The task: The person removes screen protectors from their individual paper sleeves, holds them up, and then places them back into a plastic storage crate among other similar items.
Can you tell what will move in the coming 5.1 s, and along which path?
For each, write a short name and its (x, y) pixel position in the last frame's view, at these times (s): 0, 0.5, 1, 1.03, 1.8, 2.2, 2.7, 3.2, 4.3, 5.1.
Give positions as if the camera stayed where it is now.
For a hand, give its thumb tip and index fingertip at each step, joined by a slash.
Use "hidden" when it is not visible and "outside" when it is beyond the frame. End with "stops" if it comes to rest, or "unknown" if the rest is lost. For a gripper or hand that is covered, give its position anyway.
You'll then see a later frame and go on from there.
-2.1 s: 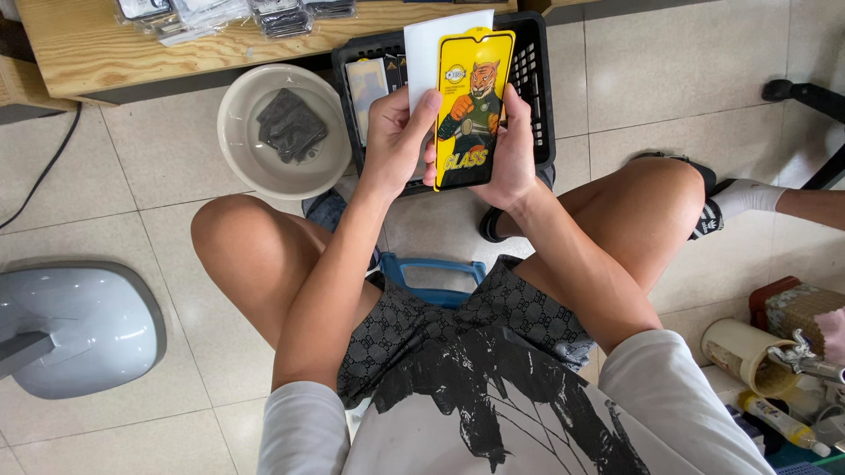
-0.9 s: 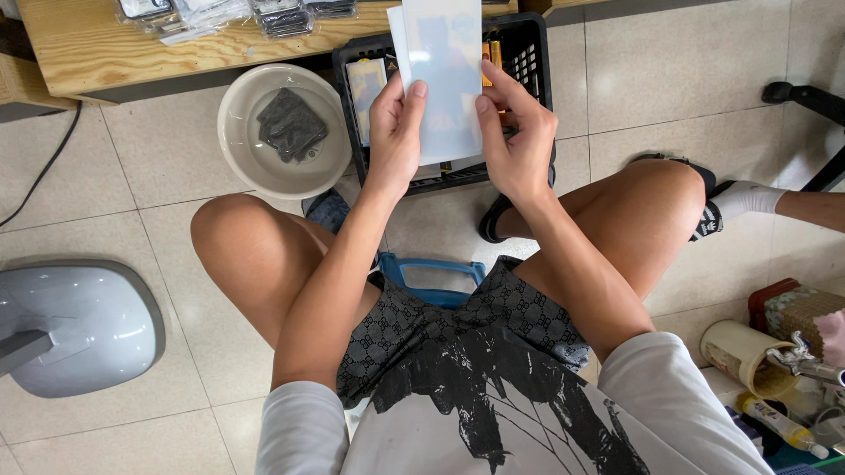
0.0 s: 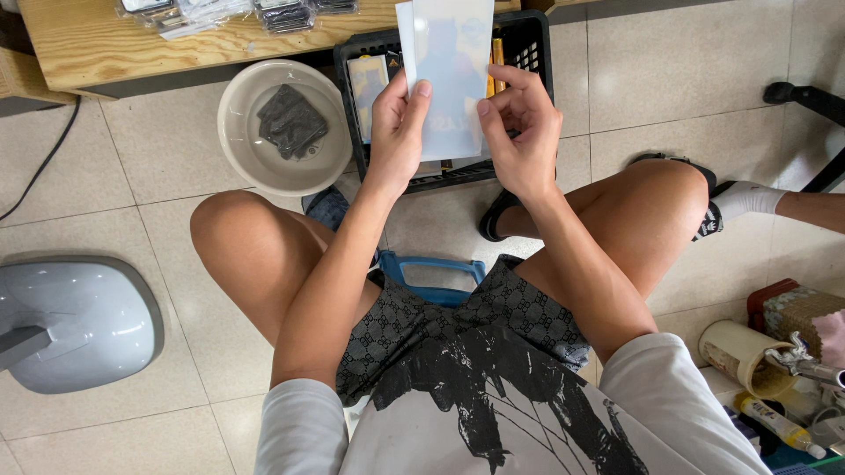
yellow tiger-print screen protector: (452, 74) (452, 73) (464, 80) (464, 83) (590, 72) (661, 72) (618, 89) (559, 86) (462, 138) (418, 101)
translucent white paper sleeve: (425, 77) (426, 76) (477, 109) (477, 112) (468, 111) (488, 130) (495, 181) (485, 166) (461, 142) (418, 104)
left hand: (425, 82)/(444, 74) (427, 85)/(443, 69) (466, 116)/(454, 88) (468, 119)/(455, 93) (464, 110)/(466, 125) (484, 140)/(450, 159) (495, 190)/(495, 185) (494, 159)/(460, 173) (469, 112)/(471, 119) (463, 139)/(466, 115)
right hand: (486, 101)/(491, 74) (486, 105)/(492, 79) (455, 116)/(499, 53) (453, 118)/(498, 53) (626, 62)/(569, 19) (759, 83)/(649, 19) (698, 78)/(558, 49) (627, 74)/(527, 37) (507, 99)/(485, 54) (441, 112)/(444, 110)

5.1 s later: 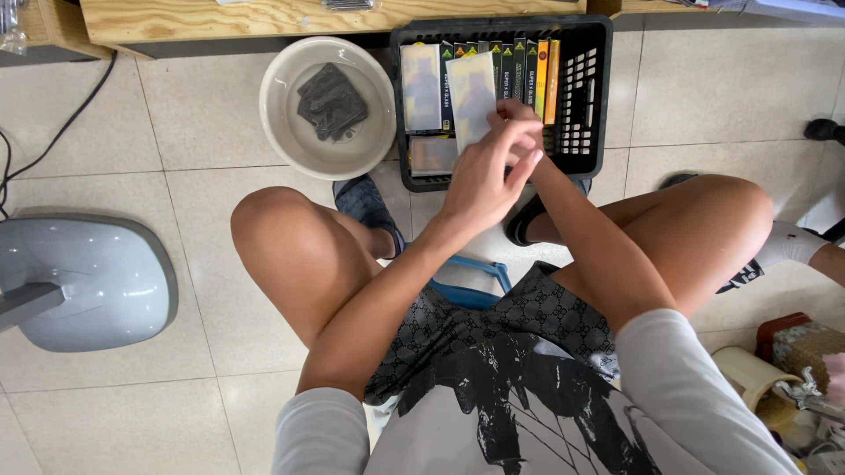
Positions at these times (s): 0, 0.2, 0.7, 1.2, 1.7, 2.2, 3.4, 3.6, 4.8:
yellow tiger-print screen protector: (473, 102) (455, 99) (419, 87) stops
translucent white paper sleeve: (473, 104) (455, 101) (418, 87) (417, 83) (424, 80) stops
orange-yellow tiger-print screen protector: hidden hidden hidden hidden hidden hidden (523, 95) (540, 108) (532, 119)
translucent white paper sleeve: (432, 156) (432, 156) (432, 156) (432, 156) (432, 156) (435, 157) (528, 98) (546, 111) (538, 122)
left hand: (533, 151)/(539, 126) (526, 163)/(552, 166) (556, 181)/(571, 168) (579, 188)/(584, 168) (582, 196)/(587, 181) (581, 193)/(586, 180) (539, 132)/(507, 62) (546, 144)/(529, 74) (527, 146)/(526, 86)
right hand: (490, 114)/(493, 112) (466, 107)/(469, 104) (435, 97)/(440, 94) (428, 100)/(439, 90) (440, 165)/(450, 142) (443, 168)/(450, 152) (624, 97)/(608, 90) (591, 110)/(574, 104) (569, 131)/(566, 122)

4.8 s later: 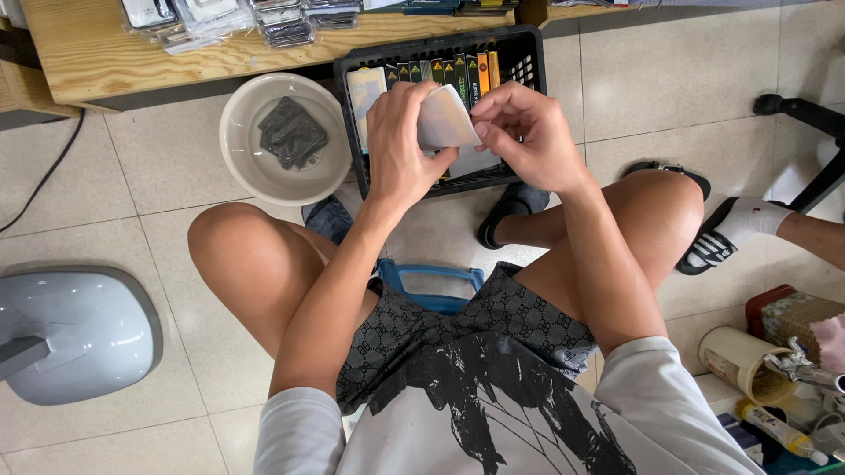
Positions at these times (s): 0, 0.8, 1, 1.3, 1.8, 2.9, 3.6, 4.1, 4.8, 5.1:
orange-yellow tiger-print screen protector: (446, 119) (449, 120) (451, 122) (479, 109) (503, 81) (458, 104) stops
translucent white paper sleeve: (445, 120) (446, 122) (448, 123) (453, 125) (462, 141) (410, 69) stops
left hand: (452, 145)/(435, 90) (442, 146)/(442, 94) (445, 150)/(446, 95) (450, 152)/(439, 94) (488, 178)/(472, 110) (410, 86)/(431, 92) (416, 92)/(433, 101) (418, 94)/(430, 114) (420, 100)/(435, 107) (420, 98)/(434, 107)
right hand: (478, 125)/(474, 118) (477, 125)/(475, 129) (478, 126)/(474, 128) (506, 102)/(501, 108) (502, 138)/(497, 58) (499, 87)/(427, 93) (485, 91)/(434, 87) (487, 88)/(432, 86) stops

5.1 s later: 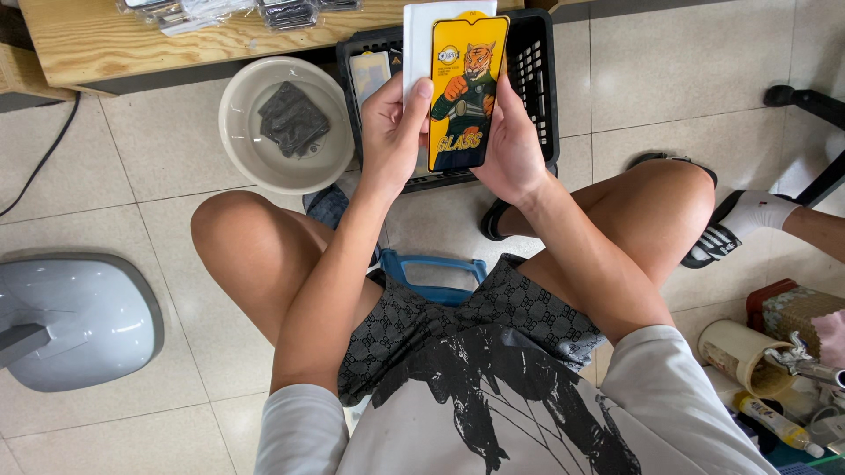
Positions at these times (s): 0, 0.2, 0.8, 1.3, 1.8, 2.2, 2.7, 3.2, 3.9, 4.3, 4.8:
orange-yellow tiger-print screen protector: (466, 92) (463, 88) (454, 71) (445, 78) (446, 80) (447, 79) (448, 77) (445, 79) (448, 81) (462, 72) (595, 54)
translucent white paper sleeve: (420, 57) (410, 53) (425, 75) (420, 76) (421, 78) (421, 76) (422, 75) (419, 75) (417, 78) (417, 87) (461, 110)
left hand: (426, 87)/(441, 96) (421, 79)/(425, 105) (435, 89)/(439, 111) (420, 81)/(439, 78) (418, 78)/(436, 76) (418, 78)/(432, 91) (418, 81)/(435, 87) (417, 82)/(429, 97) (428, 85)/(437, 65) (445, 94)/(436, 74) (464, 111)/(460, 132)
right hand: (501, 76)/(433, 73) (501, 77)/(434, 75) (437, 125)/(474, 64) (481, 93)/(485, 52) (476, 98)/(486, 58) (477, 98)/(488, 59) (478, 99)/(490, 62) (477, 102)/(490, 63) (473, 102)/(487, 54) (446, 122)/(488, 45) (610, 46)/(555, 27)

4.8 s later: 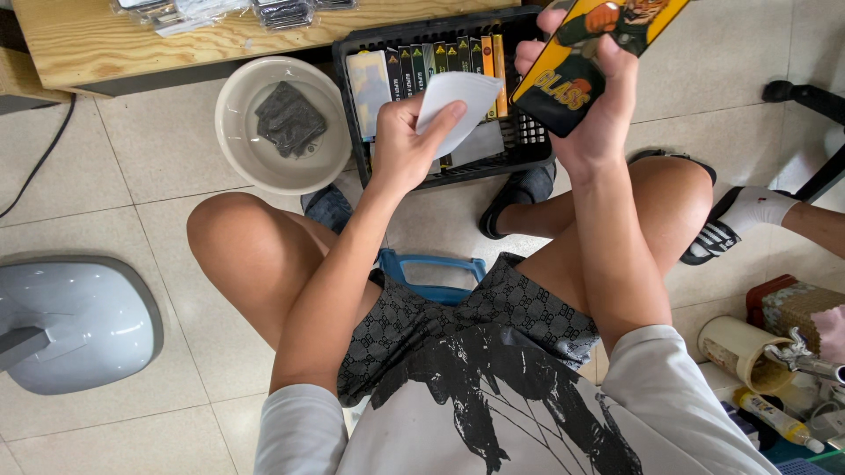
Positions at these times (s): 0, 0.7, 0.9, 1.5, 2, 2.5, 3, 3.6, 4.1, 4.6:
orange-yellow tiger-print screen protector: (591, 50) (575, 56) (584, 57) (548, 62) (541, 72) (466, 137) (440, 112) (435, 114) (465, 98) (436, 73)
translucent white paper sleeve: (458, 108) (482, 136) (480, 134) (488, 172) (472, 163) (464, 144) (440, 113) (435, 115) (466, 100) (436, 76)
left hand: (460, 109)/(457, 130) (488, 144)/(478, 155) (485, 142)/(480, 150) (498, 164)/(497, 174) (492, 149)/(453, 167) (472, 121)/(463, 145) (438, 88)/(448, 109) (430, 80)/(434, 71) (445, 94)/(459, 85) (401, 76)/(400, 61)
right hand: (606, 43)/(552, 24) (587, 62)/(518, 55) (615, 52)/(532, 53) (615, 62)/(496, 58) (647, 33)/(590, 7) (548, 55)/(478, 81) (498, 76)/(487, 75) (482, 127)/(486, 132) (501, 107)/(502, 115) (466, 93)/(467, 107)

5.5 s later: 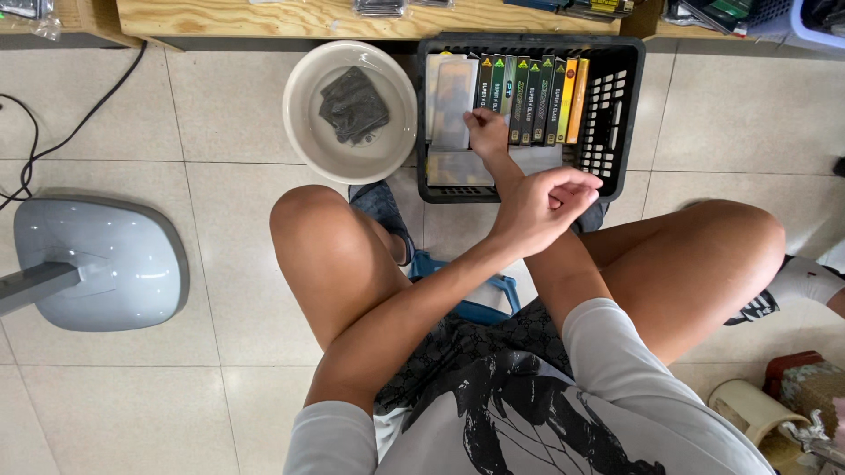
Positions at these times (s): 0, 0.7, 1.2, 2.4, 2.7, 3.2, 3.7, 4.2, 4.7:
yellow tiger-print screen protector: hidden hidden hidden hidden hidden (539, 93) (556, 124) (620, 137) (669, 129)
translucent white paper sleeve: (457, 169) (457, 169) (457, 169) (456, 165) (461, 165) (538, 98) (553, 126) (587, 148) (588, 161)
left hand: (595, 194)/(599, 183) (601, 204)/(608, 186) (604, 209)/(610, 196) (606, 209)/(612, 196) (607, 200)/(613, 186) (576, 142)/(498, 68) (563, 163)/(543, 90) (567, 180)/(579, 115) (601, 206)/(593, 130)
right hand: (466, 111)/(469, 113) (453, 157)/(456, 158) (462, 170)/(480, 172) (475, 169)/(487, 169) (480, 174)/(496, 175) (563, 150)/(582, 185) (647, 139)/(619, 136) (655, 134)/(643, 141) (652, 185)/(652, 96)

